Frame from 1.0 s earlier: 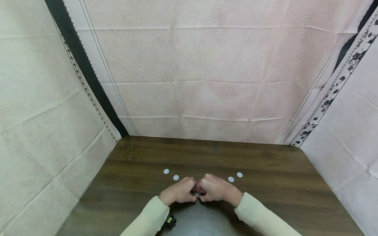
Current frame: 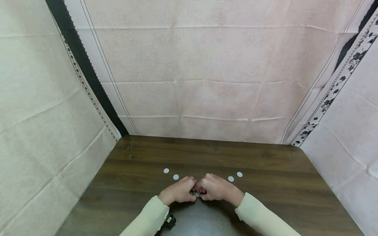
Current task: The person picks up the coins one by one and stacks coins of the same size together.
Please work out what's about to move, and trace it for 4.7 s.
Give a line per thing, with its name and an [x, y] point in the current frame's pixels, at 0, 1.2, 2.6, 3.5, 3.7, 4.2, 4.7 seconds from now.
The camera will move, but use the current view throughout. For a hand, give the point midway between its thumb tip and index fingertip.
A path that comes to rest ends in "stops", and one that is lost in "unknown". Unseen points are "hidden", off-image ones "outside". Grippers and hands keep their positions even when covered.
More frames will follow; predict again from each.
right hand: [200, 195] [199, 195] [218, 180] [234, 178] [234, 177] [232, 179] [230, 178]

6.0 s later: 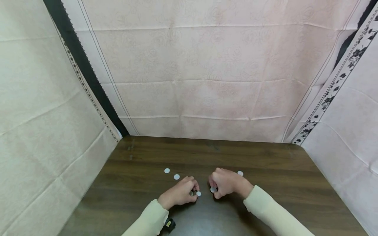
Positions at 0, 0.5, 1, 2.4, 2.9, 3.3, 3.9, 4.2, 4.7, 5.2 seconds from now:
left hand: [196, 195] [196, 195] [196, 195] [204, 195] stops
right hand: [214, 191] [212, 193] [210, 195] [209, 194] [219, 185] [234, 173] [240, 173] stops

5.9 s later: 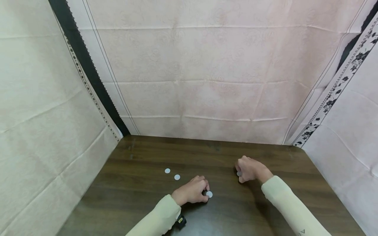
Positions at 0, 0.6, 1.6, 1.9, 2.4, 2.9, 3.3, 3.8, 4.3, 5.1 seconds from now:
silver coin: [239, 174] [235, 176] [224, 183] [220, 187] [216, 191] [212, 193] [211, 193] stops
right hand: [241, 175] [236, 177] [224, 185] [221, 189] [217, 193] [213, 195] [211, 196] stops

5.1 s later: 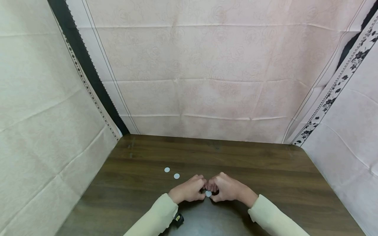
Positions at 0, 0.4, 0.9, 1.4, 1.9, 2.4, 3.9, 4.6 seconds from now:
left hand: [203, 195] [202, 195] [203, 194] [203, 194] [203, 194] [202, 192] [174, 177] [175, 177]

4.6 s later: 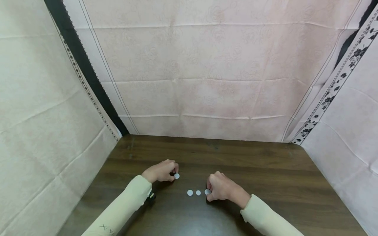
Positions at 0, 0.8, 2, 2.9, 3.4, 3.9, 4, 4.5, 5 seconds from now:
silver coin: [177, 176] [177, 181] [178, 192] stops
left hand: [174, 177] [174, 181] [175, 193] [176, 193] [176, 193] [175, 192] [175, 193] [176, 193] [169, 185]
right hand: [206, 195] [207, 194] [206, 194] [202, 190] [188, 191] [180, 194] stops

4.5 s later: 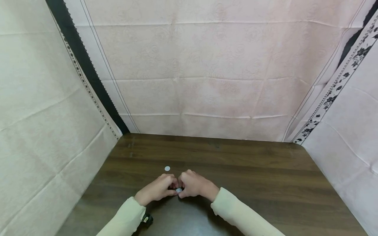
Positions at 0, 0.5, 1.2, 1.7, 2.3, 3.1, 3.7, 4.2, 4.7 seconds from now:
silver coin: [167, 168] [167, 168] [167, 168] [168, 168] [168, 169] [168, 169] [170, 176] [172, 185] [175, 190]
left hand: [177, 192] [170, 184] [164, 171] [166, 169] [165, 170] [166, 170] [168, 178] [170, 185] [171, 191]

